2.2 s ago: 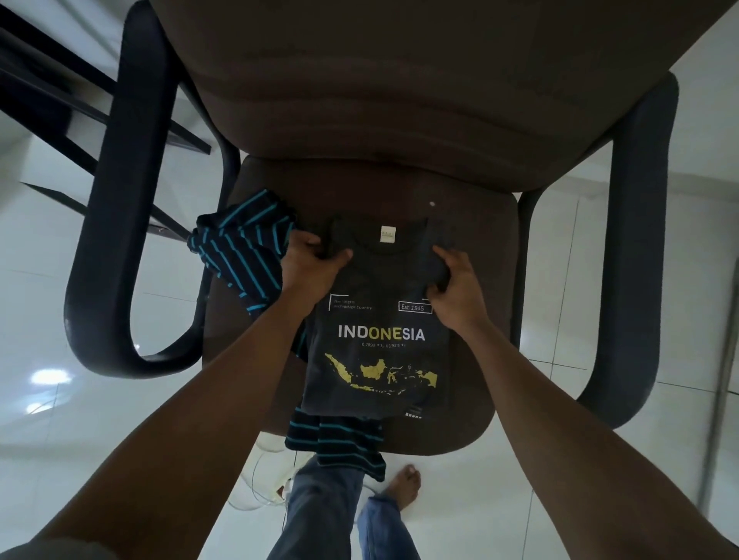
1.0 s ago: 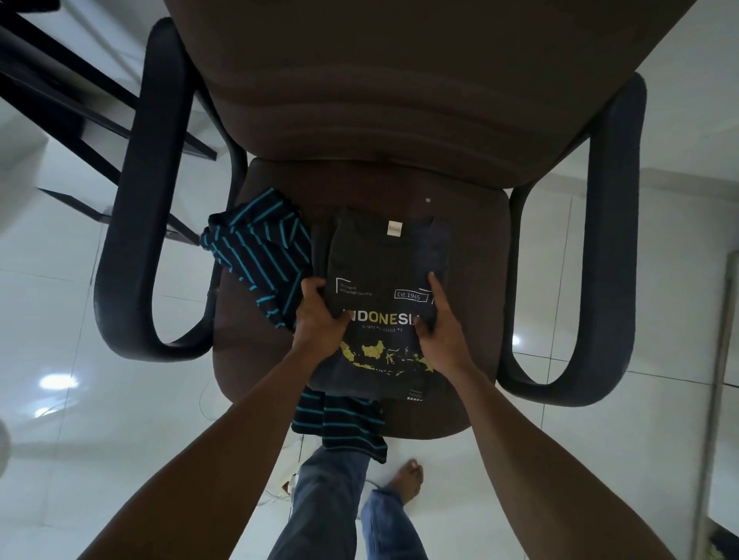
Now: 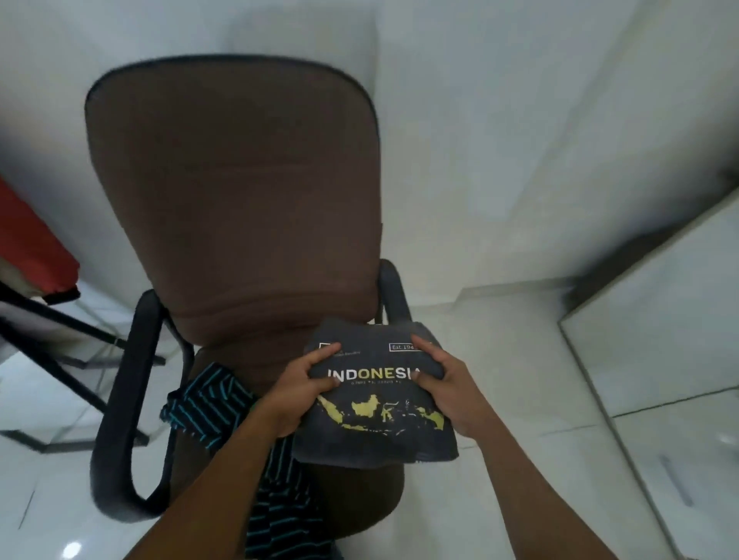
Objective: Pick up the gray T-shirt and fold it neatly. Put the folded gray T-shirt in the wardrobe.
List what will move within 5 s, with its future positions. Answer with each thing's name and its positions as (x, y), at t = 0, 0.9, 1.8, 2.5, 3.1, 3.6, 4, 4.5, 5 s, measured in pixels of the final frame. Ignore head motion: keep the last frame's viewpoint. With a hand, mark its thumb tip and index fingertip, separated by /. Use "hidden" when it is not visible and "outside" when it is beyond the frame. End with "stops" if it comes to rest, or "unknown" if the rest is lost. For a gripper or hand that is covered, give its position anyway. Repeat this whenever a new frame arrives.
gray Indonesia print T-shirt: (374, 393) hidden hidden hidden hidden outside hidden hidden hidden

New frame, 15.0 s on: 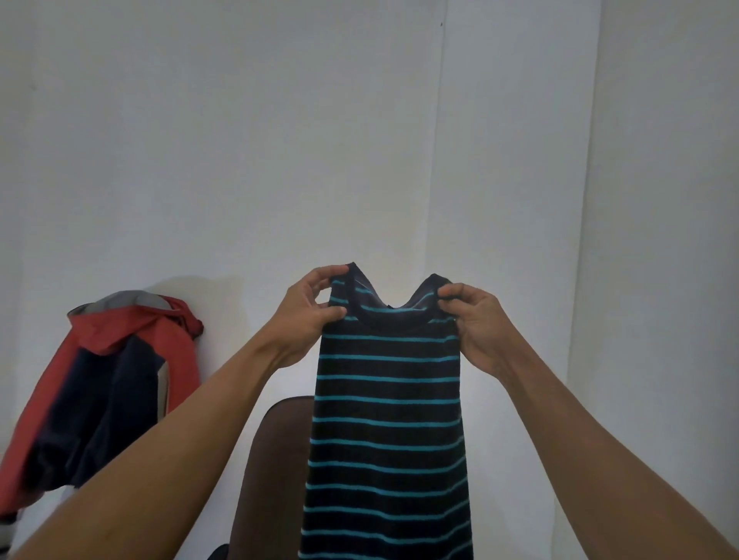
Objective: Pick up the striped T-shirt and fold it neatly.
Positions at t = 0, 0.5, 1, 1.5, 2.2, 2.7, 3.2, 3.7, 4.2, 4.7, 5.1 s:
black and teal striped T-shirt: (388, 421) (322, 432) (294, 461) (283, 501) outside outside outside outside outside outside outside
left hand: (347, 311)/(354, 276) (308, 346)/(316, 322) (295, 411)/(299, 398) (281, 469)/(286, 453) outside outside outside outside outside outside outside
right hand: (440, 301)/(436, 297) (365, 344)/(357, 323) (333, 410)/(327, 394) (305, 469)/(302, 453) outside outside outside outside outside outside outside

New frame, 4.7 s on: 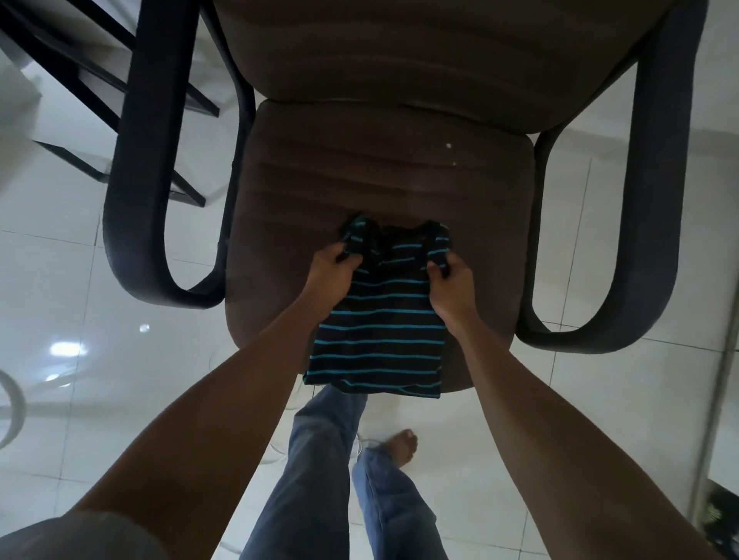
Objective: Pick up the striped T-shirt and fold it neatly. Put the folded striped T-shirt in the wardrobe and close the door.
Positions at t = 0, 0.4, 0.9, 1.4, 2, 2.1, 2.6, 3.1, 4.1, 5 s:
black and teal striped T-shirt: (381, 314) (381, 309) (382, 307) (382, 313) (672, 474) outside hidden hidden hidden hidden
left hand: (358, 252)/(361, 252) (340, 242)/(342, 242) (355, 277)/(332, 270) (358, 309)/(334, 258) (653, 446)/(669, 356) outside unknown
right hand: (431, 261)/(428, 258) (446, 257)/(441, 248) (430, 281)/(445, 275) (427, 317)/(436, 276) outside outside unknown

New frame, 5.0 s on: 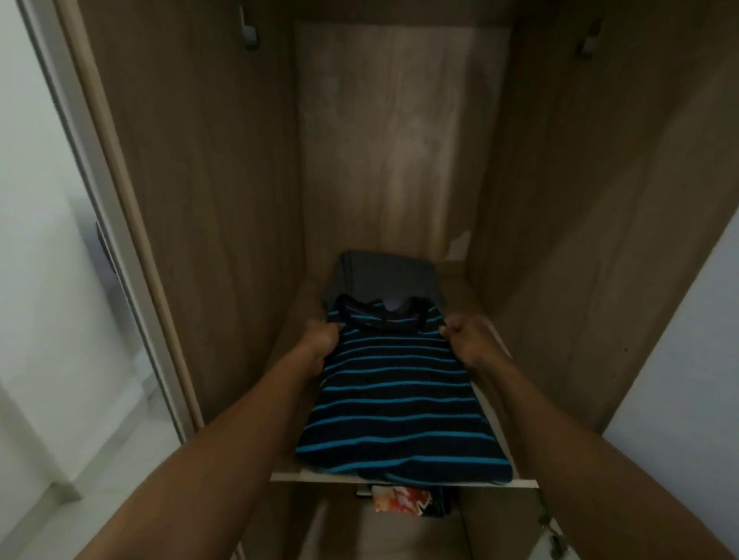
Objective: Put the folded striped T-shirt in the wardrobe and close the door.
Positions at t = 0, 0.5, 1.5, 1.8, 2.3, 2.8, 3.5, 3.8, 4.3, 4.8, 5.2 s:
black and teal striped T-shirt: (398, 395) (397, 391) (404, 399) (400, 406) (405, 391) (396, 393) (391, 383) (391, 382) (394, 380) (388, 507) (388, 507)
left hand: (344, 324)/(342, 327) (352, 309)/(332, 318) (342, 415)/(336, 396) (337, 448)/(317, 395) (384, 400)/(364, 365) (348, 329)/(347, 312) (391, 379)/(377, 345) (389, 393)/(373, 352) (392, 389)/(367, 349) outside unknown
right hand: (440, 329)/(441, 344) (443, 321)/(454, 331) (481, 437)/(478, 410) (468, 461)/(472, 435) (453, 396)/(448, 384) (431, 343)/(431, 321) (399, 360)/(408, 338) (396, 386)/(406, 354) (402, 370)/(417, 340) outside unknown

